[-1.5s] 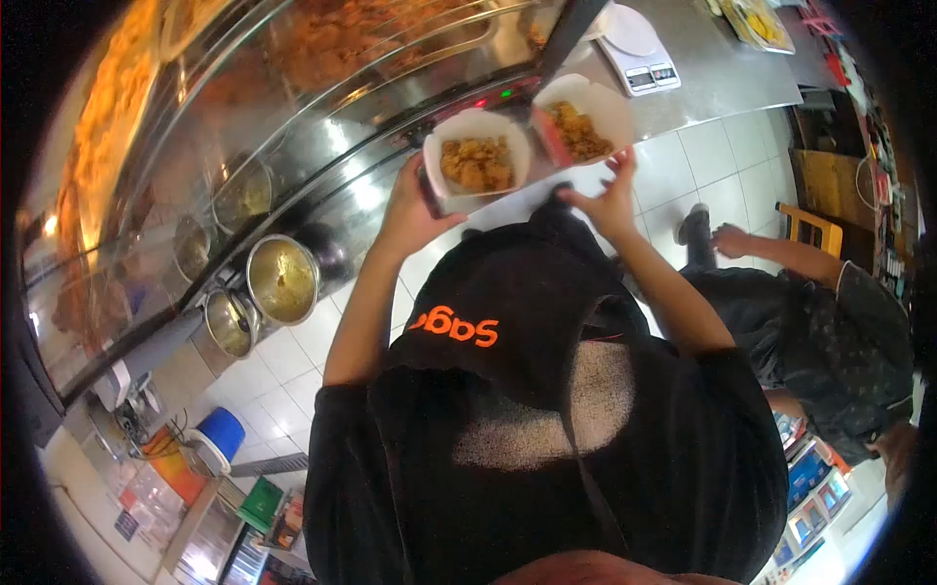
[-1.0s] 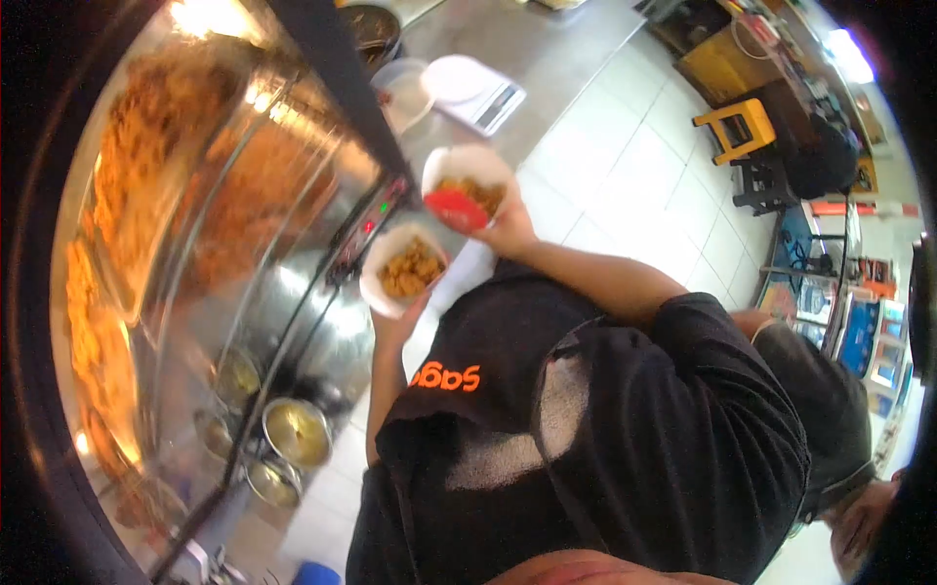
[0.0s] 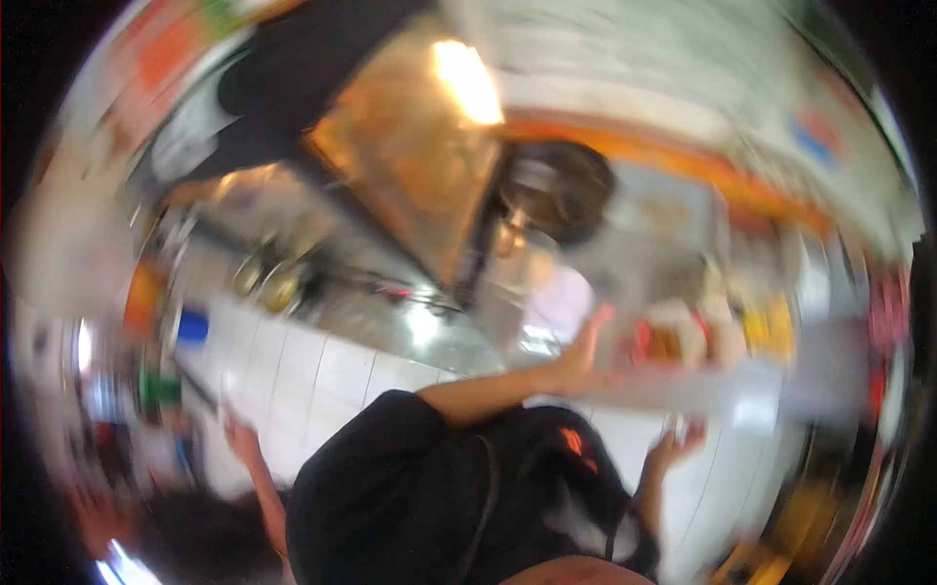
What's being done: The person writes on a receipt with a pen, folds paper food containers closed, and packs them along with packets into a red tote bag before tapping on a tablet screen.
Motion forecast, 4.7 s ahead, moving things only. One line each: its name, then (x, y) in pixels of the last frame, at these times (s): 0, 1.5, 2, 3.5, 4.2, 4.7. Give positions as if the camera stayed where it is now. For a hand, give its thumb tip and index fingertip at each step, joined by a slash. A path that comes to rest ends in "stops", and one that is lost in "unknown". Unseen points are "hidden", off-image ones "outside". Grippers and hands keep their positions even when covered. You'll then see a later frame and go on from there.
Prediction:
red paper food container: (662, 339) (662, 339) (662, 339) (815, 420) (846, 363) (851, 359)
red paper food container: (717, 336) (717, 336) (717, 336) (822, 434) (854, 383) (855, 369)
white printed receipt: hidden (546, 456) (682, 292) hidden (841, 342) (848, 386)
left hand: (619, 377)/(603, 303) (413, 500)/(431, 269) (692, 382)/(682, 288) (802, 440)/(808, 403) (837, 381)/(840, 356) (848, 392)/(848, 383)
right hand: (673, 413)/(696, 407) (667, 459)/(688, 450) (741, 424)/(752, 409) (816, 453)/(841, 423) (859, 396)/(866, 384) (877, 401)/(887, 392)

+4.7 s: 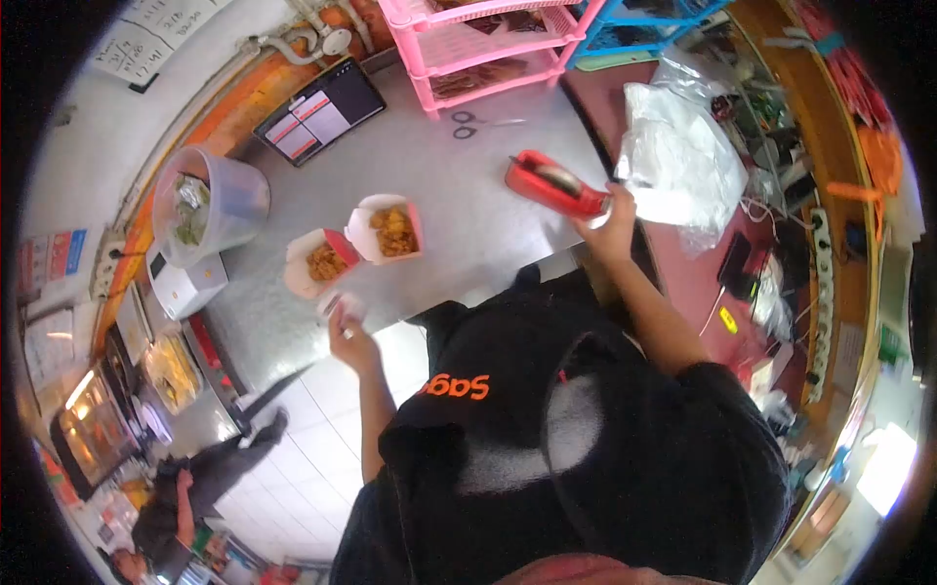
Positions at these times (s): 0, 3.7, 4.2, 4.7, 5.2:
white printed receipt: (341, 309) hidden hidden hidden (491, 197)
black pen: hidden (545, 227) (544, 232) (556, 237) (600, 110)
red tape dispenser: (556, 184) (580, 166) stops
right hand: (579, 214)/(608, 180) (508, 220)/(514, 215) (510, 224)/(513, 220) (520, 222)/(526, 222) (569, 103)/(573, 95)

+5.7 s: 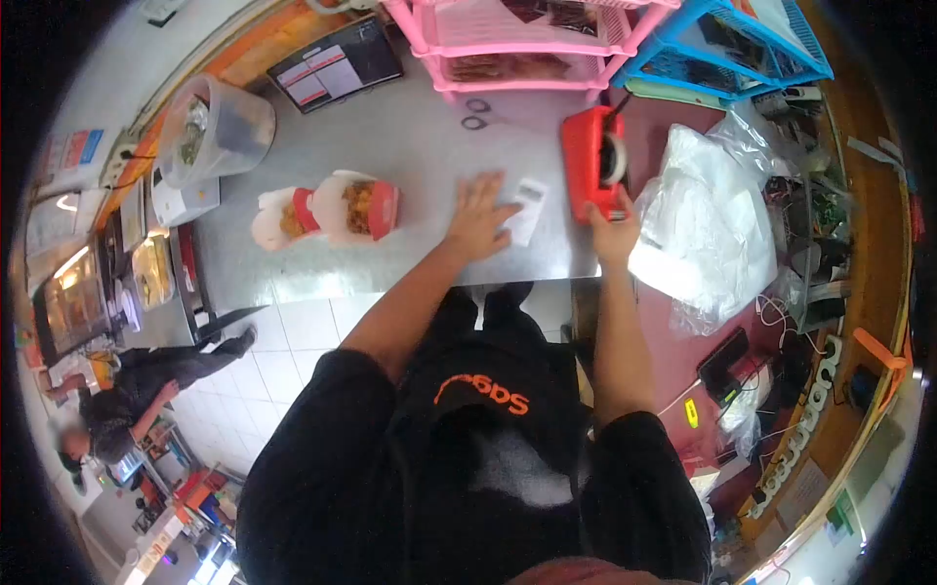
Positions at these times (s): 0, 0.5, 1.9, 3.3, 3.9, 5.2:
red paper food container: (359, 208) (359, 208) (359, 208) (359, 208) (383, 244) (394, 250)
white printed receipt: (526, 211) (546, 207) stops
red tape dispenser: (594, 161) (464, 208) stops
left hand: (505, 228)/(515, 200) (466, 325)/(473, 291) (262, 482)/(263, 494) (307, 297)/(312, 269) (370, 267)/(349, 207) (386, 262)/(374, 216)
right hand: (582, 200)/(620, 184) (573, 260)/(611, 239) (377, 198)/(379, 148) (367, 196)/(358, 177) (370, 256)/(364, 224) (383, 243)/(382, 233)

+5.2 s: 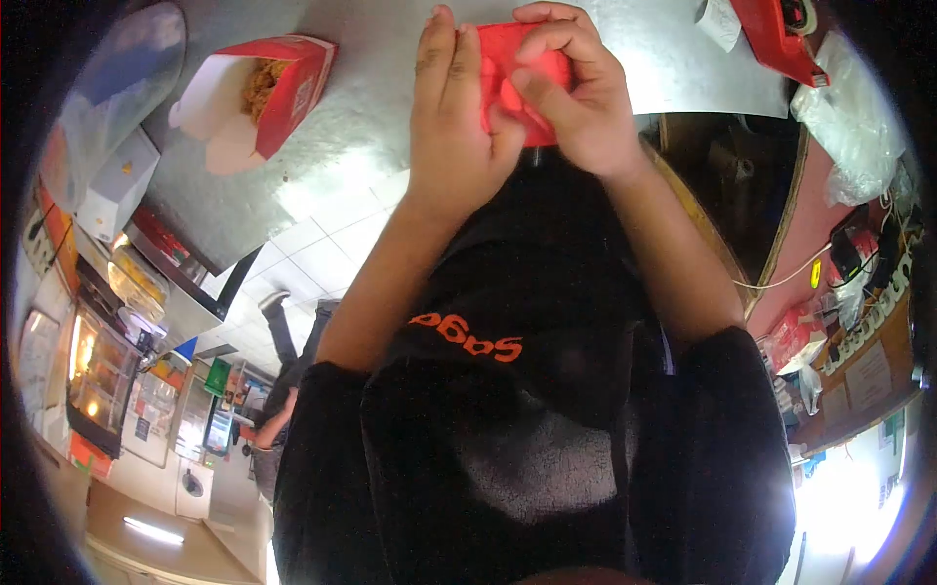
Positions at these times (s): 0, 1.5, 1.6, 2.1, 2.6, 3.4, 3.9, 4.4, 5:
red paper food container: (515, 80) (518, 96) (519, 104) (514, 107) (509, 99) (518, 111) (508, 91) (502, 109) (491, 105)
left hand: (532, 109)/(479, 24) (514, 97)/(473, 21) (517, 109)/(466, 24) (512, 101)/(460, 19) (503, 99)/(466, 20) (501, 116)/(469, 27) (502, 111)/(464, 23) (496, 114)/(455, 24) (497, 121)/(473, 26)
right hand: (518, 72)/(519, 52) (516, 79)/(520, 64) (518, 77)/(521, 61) (487, 94)/(491, 89) (492, 84)/(496, 73) (555, 82)/(537, 28) (490, 75)/(499, 49) (495, 65)/(497, 48) (490, 62)/(497, 41)

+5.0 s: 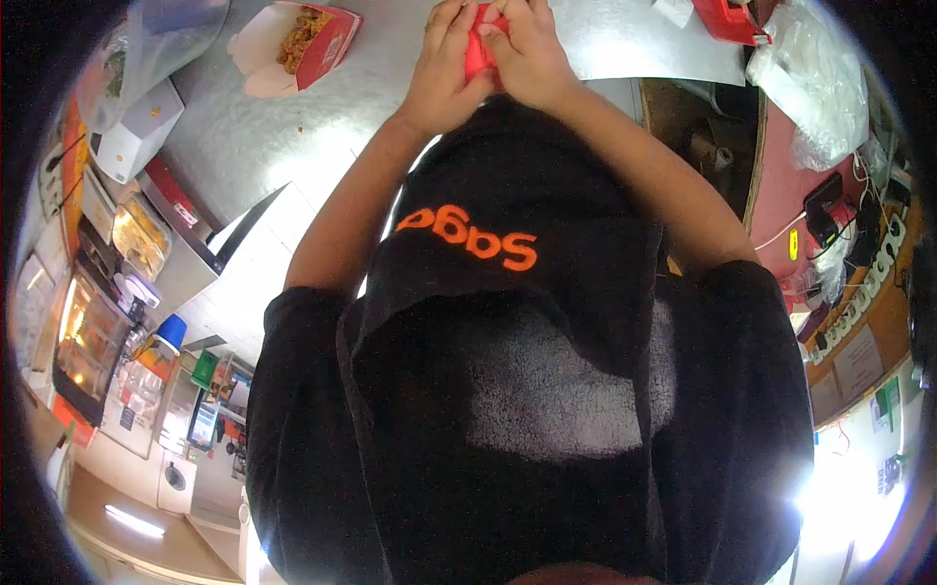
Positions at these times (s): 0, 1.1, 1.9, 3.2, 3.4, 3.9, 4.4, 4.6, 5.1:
red paper food container: (296, 47) (296, 47) (296, 47) (296, 47) (296, 47) (296, 47) (296, 37) (349, 24) (521, 28)
red paper food container: (485, 44) (497, 49) (524, 34) (549, 29) (553, 30) (559, 24) outside outside outside
left hand: (489, 63)/outside (501, 88)/outside (525, 73)/outside (539, 75)/(519, 2) (543, 74)/(541, 9) (474, 90)/(434, 41) (316, 70)/(256, 56) (362, 63)/(301, 37) (515, 95)/(482, 1)
right hand: (486, 21)/(491, 8) (484, 27)/(480, 12) outside/(737, 3) (574, 30)/(579, 29) (592, 22)/(592, 16) (579, 35)/outside outside outside (579, 84)/outside

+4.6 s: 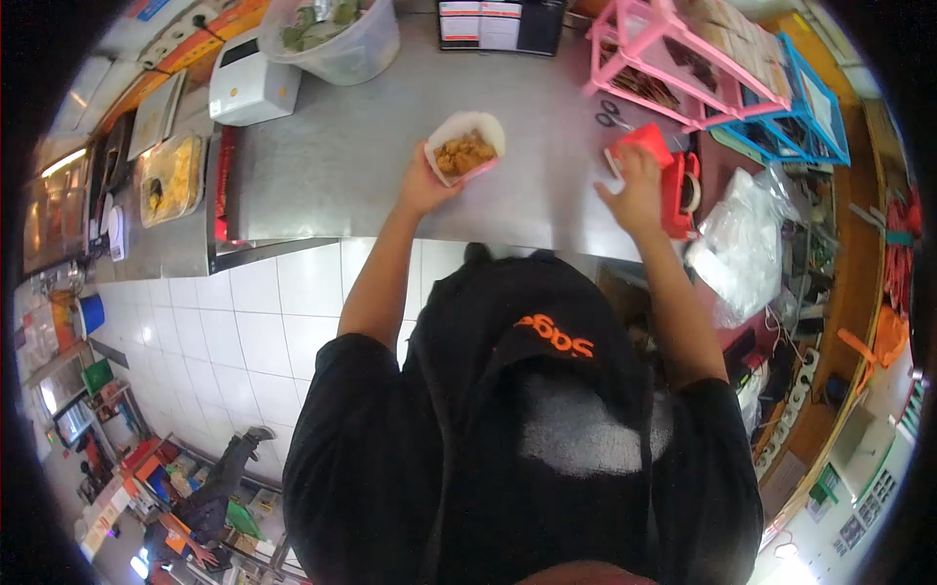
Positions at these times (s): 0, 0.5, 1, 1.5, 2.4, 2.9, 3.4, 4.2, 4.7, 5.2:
red paper food container: (466, 149) (570, 205) (563, 207) (574, 213) (573, 212) (570, 211) (580, 219) (614, 225) (619, 228) (611, 229)
left hand: (466, 179)/(441, 135) (550, 243)/(555, 178) (574, 221)/(566, 173) (580, 226)/(572, 181) (572, 228)/(566, 179) (565, 223)/(576, 177) (578, 245)/(585, 176) (607, 250)/(626, 191) (608, 250)/(628, 190) (600, 252)/(625, 207)
right hand: (600, 183)/(623, 138) (591, 245)/(604, 167) (582, 222)/(577, 208) (584, 209)/(585, 192) (574, 202)/(580, 196) (578, 193)/(580, 190) (681, 206)/(683, 202) (690, 264)/(687, 264) (640, 223)/(645, 229) (620, 226)/(621, 237)

